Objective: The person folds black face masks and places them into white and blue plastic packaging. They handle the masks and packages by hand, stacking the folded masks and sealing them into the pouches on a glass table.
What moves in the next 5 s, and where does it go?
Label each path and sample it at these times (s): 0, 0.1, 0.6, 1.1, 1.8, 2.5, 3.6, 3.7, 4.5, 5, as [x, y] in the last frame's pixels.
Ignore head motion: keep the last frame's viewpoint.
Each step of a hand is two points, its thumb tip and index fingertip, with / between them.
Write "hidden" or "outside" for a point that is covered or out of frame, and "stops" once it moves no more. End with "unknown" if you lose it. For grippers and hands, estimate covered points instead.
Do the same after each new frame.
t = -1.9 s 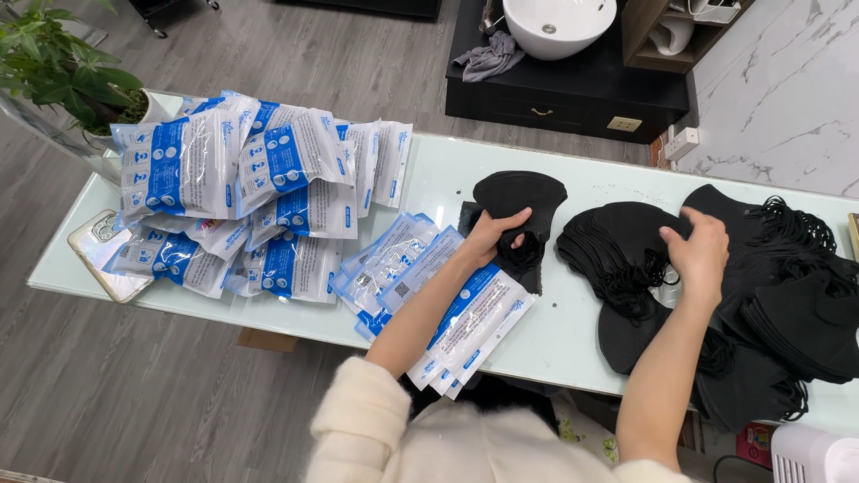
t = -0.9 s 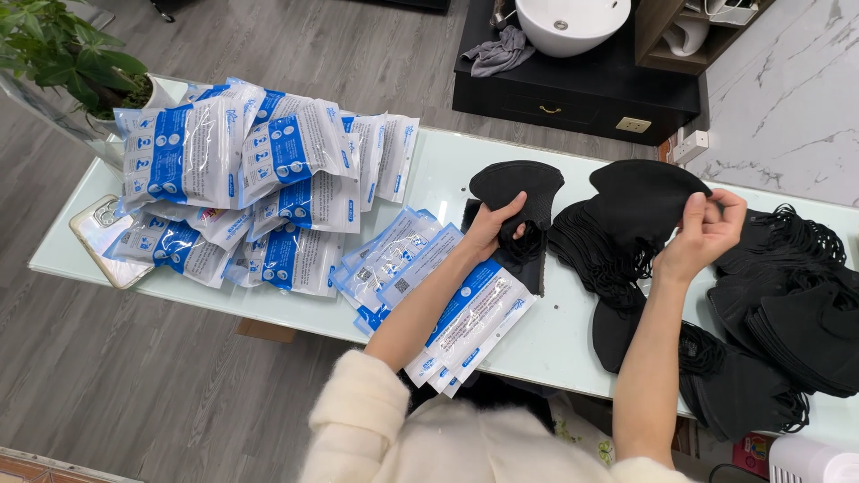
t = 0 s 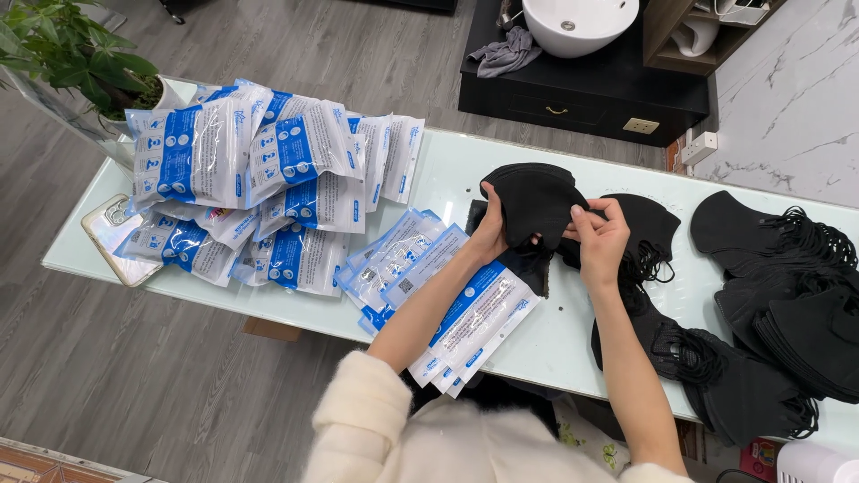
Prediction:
bundle of black face masks: [526, 195] [527, 196] [538, 212] [527, 206] [523, 202] [532, 203] [535, 211] [535, 211] [526, 204] [524, 204]
black face mask: hidden hidden hidden hidden [626, 222] [539, 226] hidden hidden hidden hidden
left hand: [488, 185]/[544, 197] [496, 184]/[550, 195] [550, 244]/[555, 224] [537, 227]/[534, 202] [533, 220]/[525, 196] [506, 190]/[533, 196] [546, 235]/[544, 214] [546, 234]/[543, 212] [539, 226]/[533, 204] [536, 227]/[531, 204]
right hand: [575, 206]/[584, 205] [579, 206]/[585, 205] [584, 205]/[587, 206] [630, 207]/[643, 195] [650, 213]/[667, 199] [574, 221]/[577, 211] [641, 215]/[661, 199] [643, 222]/[668, 204] [646, 213]/[663, 198] [646, 226]/[663, 203]

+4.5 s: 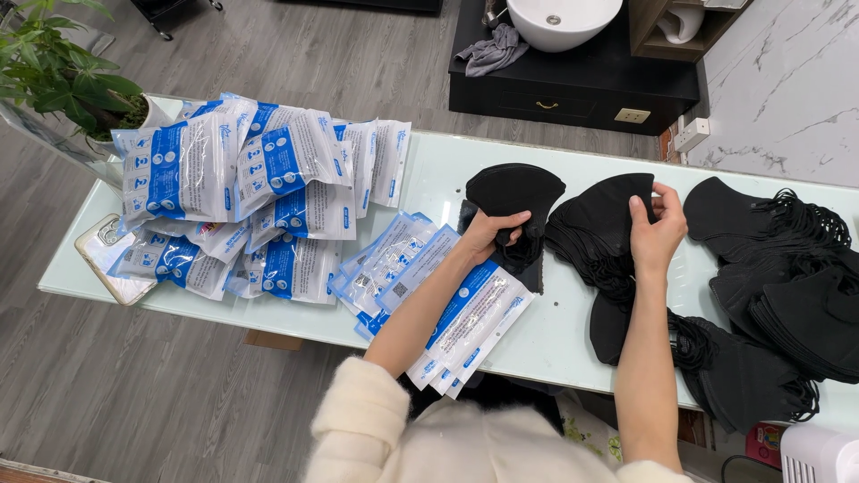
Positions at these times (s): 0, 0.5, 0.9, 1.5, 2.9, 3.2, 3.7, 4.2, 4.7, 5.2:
bundle of black face masks: [515, 197] [514, 197] [507, 193] [518, 193] [515, 197] [515, 197] [499, 190] [517, 202] [525, 213] [520, 204]
black face mask: [613, 208] [608, 217] [618, 210] [533, 210] hidden hidden hidden hidden hidden hidden
black face mask: hidden hidden hidden hidden hidden hidden [603, 210] [543, 211] hidden hidden
left hand: [529, 218]/[523, 197] [527, 219]/[521, 197] [520, 197]/[521, 203] [470, 182]/[537, 192] [524, 214]/[525, 201] [525, 213]/[523, 199] [509, 196]/[506, 187] [477, 191]/[543, 208] [528, 229]/[530, 211] [531, 226]/[534, 210]
right hand: [634, 199]/[650, 183] [635, 211]/[651, 188] [662, 193]/[669, 191] [574, 202]/[577, 198] [606, 212]/[628, 197] [604, 213]/[636, 193] [625, 194]/[641, 188] [576, 205]/[585, 203] [548, 207]/[553, 183] [608, 193]/[612, 181]

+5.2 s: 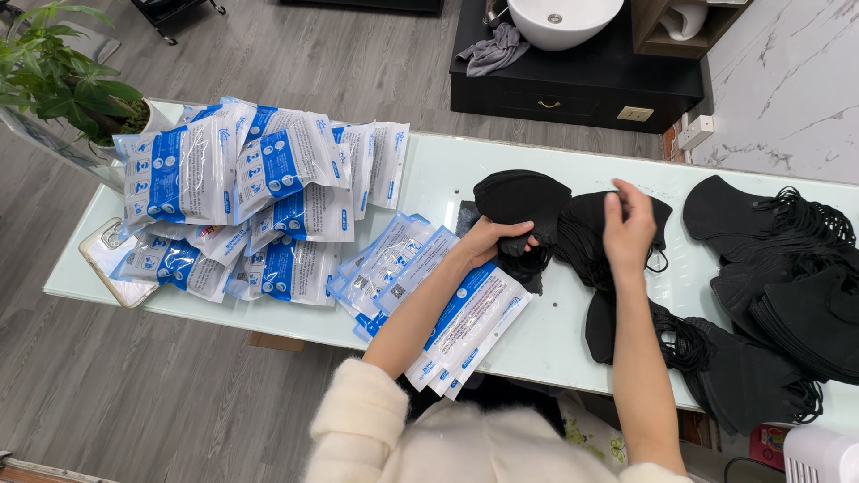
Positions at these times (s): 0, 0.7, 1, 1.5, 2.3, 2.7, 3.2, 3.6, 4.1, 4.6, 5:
black face mask: hidden hidden [609, 211] [543, 214] hidden hidden hidden hidden hidden hidden hidden
left hand: [534, 228]/[536, 211] [532, 226]/[530, 199] [529, 220]/[525, 198] [488, 187]/[518, 188] [533, 244]/[537, 213] [531, 233]/[531, 208] [531, 228]/[531, 204] stops
right hand: [611, 194]/[615, 181] [620, 212]/[651, 187] [635, 199]/[642, 194] [567, 211]/[578, 200] [547, 212]/[559, 181] [614, 201]/[628, 182] [626, 211]/[653, 186] [636, 211]/[643, 189] [633, 212]/[642, 195] [629, 210]/[638, 200] [640, 205]/[639, 189]

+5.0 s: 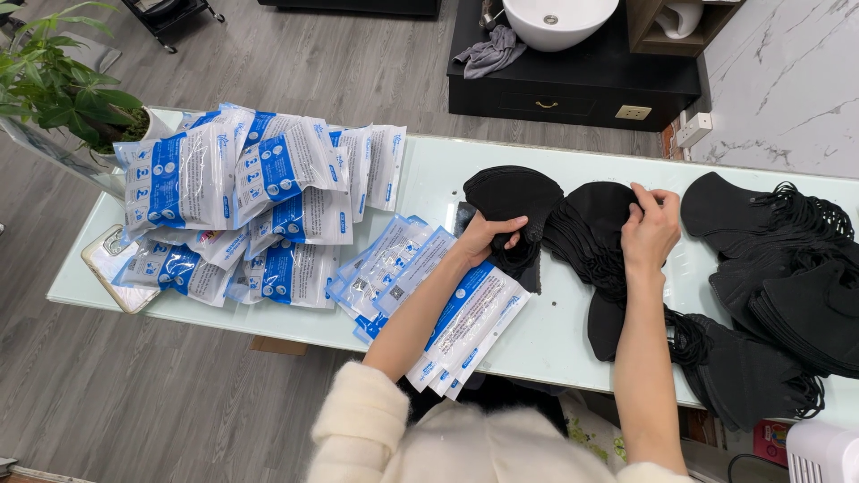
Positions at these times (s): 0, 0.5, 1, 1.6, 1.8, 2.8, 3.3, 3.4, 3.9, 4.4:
bundle of black face masks: [513, 200] [501, 192] [524, 209] [528, 214] [525, 211] [515, 199] [508, 193] [507, 193] [519, 201] [523, 208]
black face mask: [603, 211] [603, 201] [534, 207] hidden hidden hidden hidden hidden hidden hidden
black face mask: hidden hidden hidden hidden hidden [602, 216] [592, 194] [563, 208] [529, 208] hidden
left hand: [526, 223]/[524, 202] [511, 196]/[509, 193] [536, 229]/[542, 208] [538, 242]/[539, 217] [535, 235]/[533, 216] [527, 215]/[521, 201] [509, 194]/[516, 197] [498, 189]/[518, 197] [530, 223]/[527, 197] [534, 234]/[535, 208]
right hand: [637, 204]/[636, 188] [644, 192]/[649, 190] [570, 200]/[570, 191] [558, 202]/[554, 184] [571, 197]/[566, 187] [629, 208]/[642, 195] [623, 191]/[629, 190] [596, 201]/[601, 195] [559, 204]/[566, 203] [555, 205]/[560, 178]

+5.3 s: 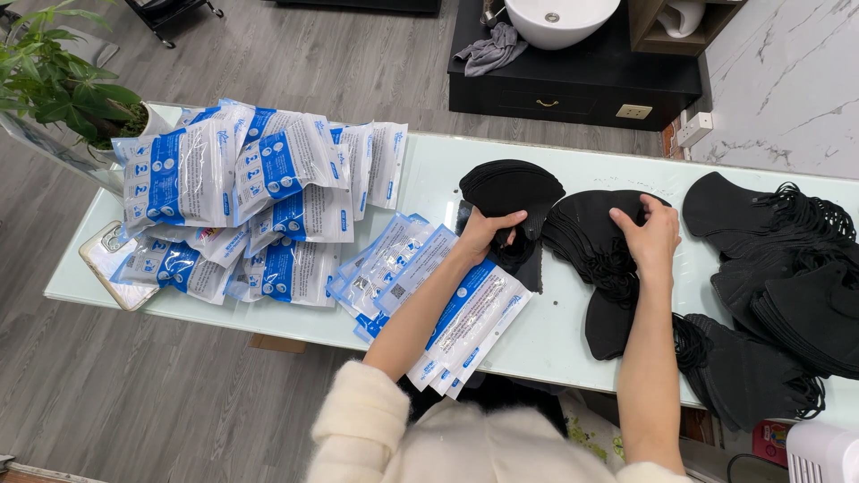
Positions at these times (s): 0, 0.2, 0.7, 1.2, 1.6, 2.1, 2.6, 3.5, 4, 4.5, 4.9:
bundle of black face masks: [511, 195] [507, 192] [484, 179] [510, 198] [522, 208] [522, 208] [511, 198] [487, 183] [482, 181] [504, 196] [518, 196]
black face mask: hidden hidden [597, 208] [533, 205] [529, 205] hidden hidden hidden hidden hidden hidden
black face mask: hidden hidden hidden hidden hidden hidden hidden hidden [606, 197] [546, 211] [521, 191]
left hand: [527, 216]/[517, 200] [523, 211]/[513, 200] [502, 186]/[497, 188] [481, 182]/[521, 193] [532, 224]/[538, 215] [535, 230]/[535, 210] [522, 205]/[516, 195] [502, 190]/[493, 185] [493, 180]/[489, 182] [507, 180]/[500, 199] [515, 186]/[508, 178]
right hand: [612, 212]/[643, 198] [609, 218]/[643, 203] [636, 190]/[651, 190] [574, 202]/[576, 195] [565, 201]/[574, 191] [567, 206]/[559, 188] [615, 201]/[625, 186] [618, 209]/[633, 190] [647, 188]/[650, 185] [591, 194]/[587, 192] [551, 200]/[563, 175]

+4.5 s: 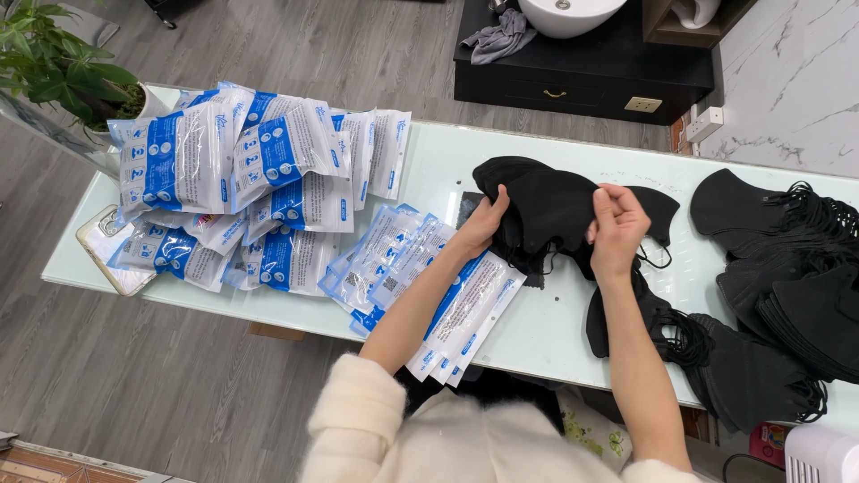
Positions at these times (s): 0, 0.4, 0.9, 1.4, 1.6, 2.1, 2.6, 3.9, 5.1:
bundle of black face masks: [511, 190] [525, 191] [543, 179] [517, 195] [517, 192] [520, 194] [521, 191] [528, 193] [559, 181]
black face mask: [554, 207] [530, 186] hidden hidden hidden hidden hidden hidden hidden
left hand: [515, 175]/[507, 193] [524, 181]/[516, 172] [523, 189]/[509, 154] [513, 192]/[503, 149] [522, 196]/[511, 157] [525, 205]/[510, 175] [526, 206]/[511, 164] [529, 207]/[520, 164] [520, 182]/[521, 161]
right hand: [601, 191]/[597, 188] [560, 196]/[574, 170] [553, 200]/[562, 183] [520, 211]/[533, 191] [525, 205]/[532, 196] [525, 204]/[538, 198] [516, 209]/[537, 201] [532, 201]/[540, 194] [549, 201]/[568, 187]

